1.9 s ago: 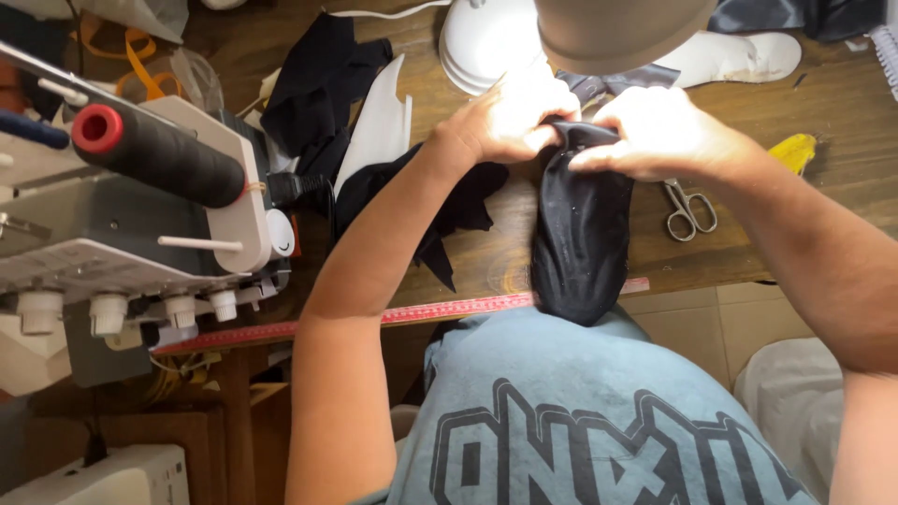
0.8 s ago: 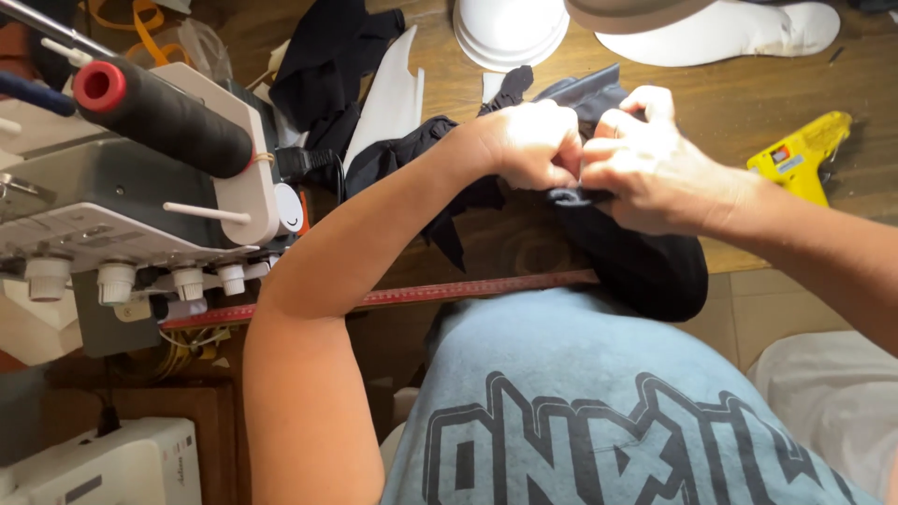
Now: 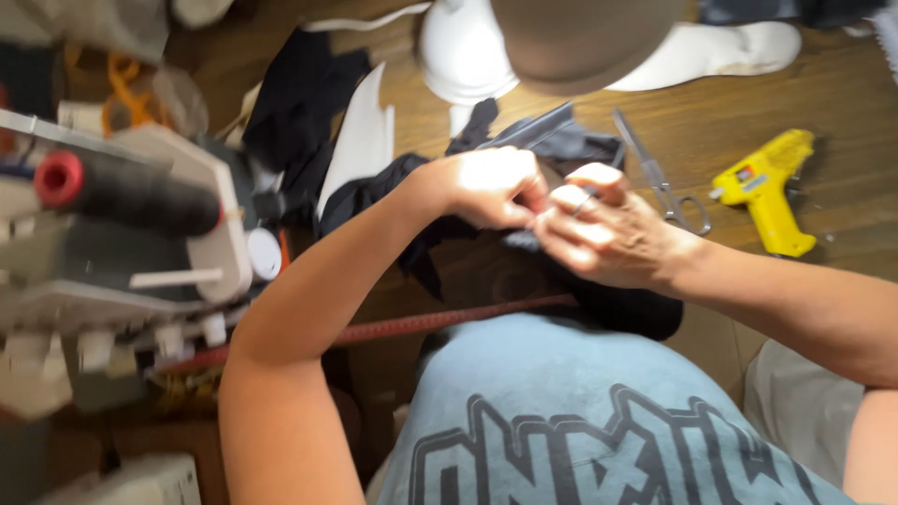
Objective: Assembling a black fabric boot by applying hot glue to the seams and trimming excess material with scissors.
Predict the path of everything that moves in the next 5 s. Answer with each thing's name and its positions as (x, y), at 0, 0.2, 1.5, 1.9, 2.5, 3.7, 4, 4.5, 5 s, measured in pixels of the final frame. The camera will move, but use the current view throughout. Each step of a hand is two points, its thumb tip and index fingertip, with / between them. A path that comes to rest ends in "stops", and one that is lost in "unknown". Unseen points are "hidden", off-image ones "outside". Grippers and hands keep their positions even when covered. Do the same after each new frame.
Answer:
black fabric boot: (596, 245) (603, 270) (617, 251) (635, 244) (600, 227) (599, 231) (599, 231) (598, 226) (587, 239)
left hand: (536, 224)/(536, 223) (541, 232)/(532, 230) (520, 318)/(529, 233) (576, 208)/(547, 211) (572, 153)/(553, 175) (575, 178)/(584, 188) (580, 166)/(589, 172) (561, 211)/(542, 199) (549, 213)/(549, 190)
right hand: (545, 226)/(547, 233) (556, 240)/(549, 241) (586, 203)/(582, 214) (655, 116)/(627, 135) (591, 266)/(619, 224) (547, 254)/(585, 229) (562, 246)/(578, 240) (566, 235)/(591, 233) (625, 217)/(627, 205)

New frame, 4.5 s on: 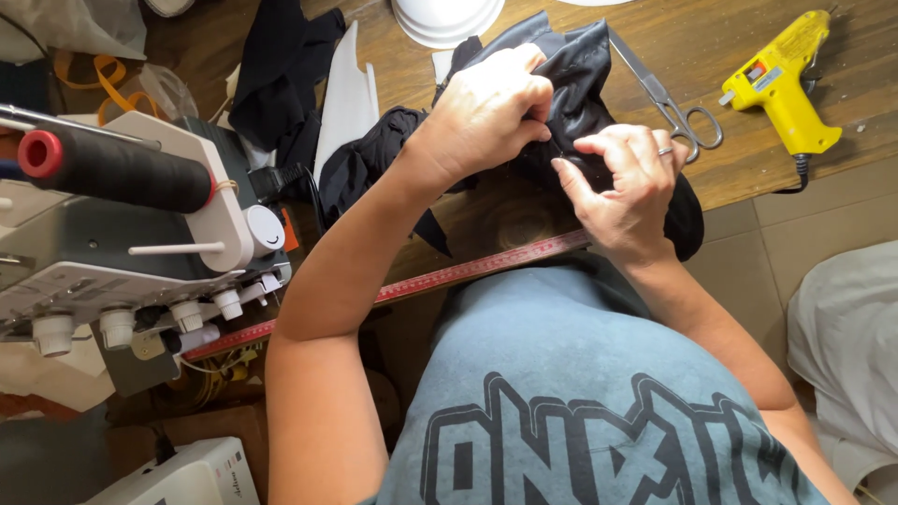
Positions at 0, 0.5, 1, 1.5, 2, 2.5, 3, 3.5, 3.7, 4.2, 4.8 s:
black fabric boot: (589, 140) (580, 158) (570, 157) (570, 154) (570, 155) (570, 151) (572, 144) (571, 133) (562, 139) (567, 144) (561, 151)
left hand: (550, 134)/(526, 121) (538, 138)/(534, 110) (534, 126)/(545, 92) (534, 126)/(526, 104) (538, 124)/(523, 101) (569, 106)/(603, 87) (544, 79)/(541, 91) (515, 144)/(509, 118) (536, 154)/(518, 154) (544, 142)/(519, 134) (536, 145)/(577, 93)
right hand: (557, 156)/(581, 148) (615, 125)/(616, 111) (596, 123)/(601, 129) (593, 113)/(604, 125) (583, 130)/(589, 114) (592, 117)/(601, 127) (598, 143)/(579, 130) (600, 155)/(585, 130) (592, 158)/(583, 130) (594, 155)/(586, 130) (575, 149)/(583, 125)

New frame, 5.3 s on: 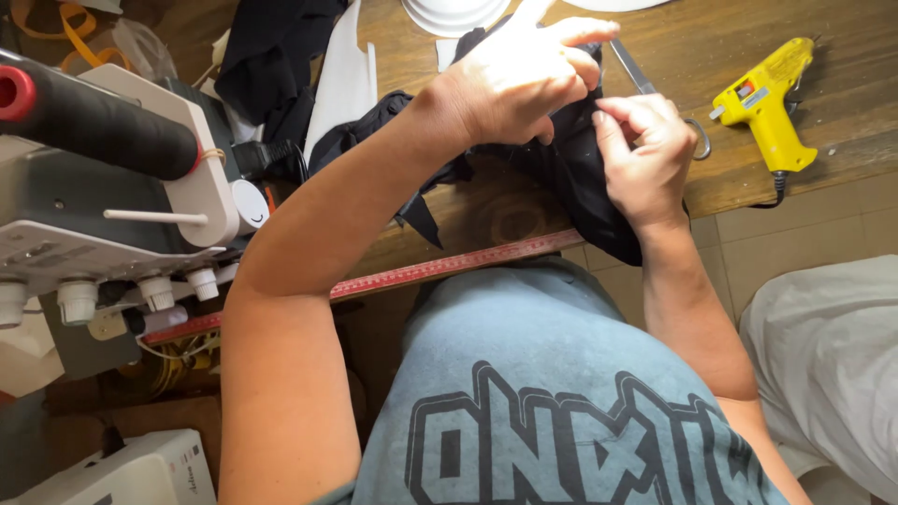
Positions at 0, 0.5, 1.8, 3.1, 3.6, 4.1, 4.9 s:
yellow hot glue gun: (763, 97) (763, 97) (832, 73) (644, 156) (682, 162) (766, 148) (847, 139)
left hand: (539, 141)/(559, 98) (553, 140)/(519, 112) (531, 145)/(536, 134) (530, 135)/(518, 148) (530, 133)/(532, 114) (551, 151)/(541, 137) (504, 66)/(545, 61)
right hand: (601, 112)/(600, 105) (593, 131)/(598, 125) (802, 126)/(827, 109) (639, 195)/(661, 219) (670, 204)/(662, 186) (755, 198)/(714, 172) (815, 191)/(771, 158)

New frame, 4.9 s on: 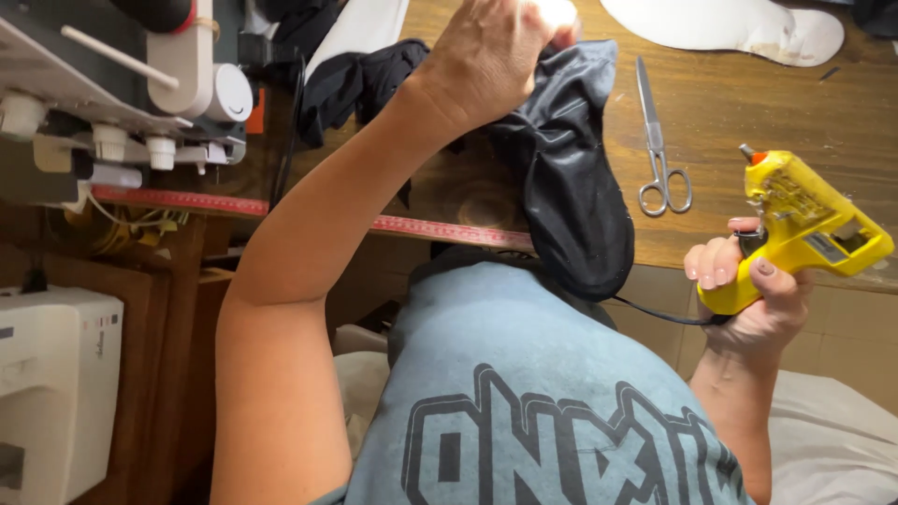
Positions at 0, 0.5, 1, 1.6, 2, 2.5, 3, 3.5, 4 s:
black fabric boot: (568, 166) (578, 156) (596, 145) (589, 143) (591, 143) (584, 147) (598, 153) (595, 141) (601, 148)
yellow hot glue gun: (803, 227) (846, 243) (708, 113) (713, 90) (710, 168) (663, 210) (743, 97) (789, 135) (802, 139)
left hand: (524, 44)/(565, 53) (578, 114)/(624, 10) (615, 53)/(618, 48) (585, 56)/(631, 61) (581, 72)/(579, 48) (614, 87)/(606, 76) (578, 94)/(597, 88) (527, 76)/(587, 71) (588, 63)/(586, 55)
right hand: (759, 268)/(734, 225) (757, 251)/(775, 241) (628, 152)/(653, 139) (634, 123)/(646, 132) (642, 193)/(691, 177) (620, 242)/(646, 230) (682, 140)/(767, 111) (744, 165)/(798, 155) (600, 131)/(610, 104)

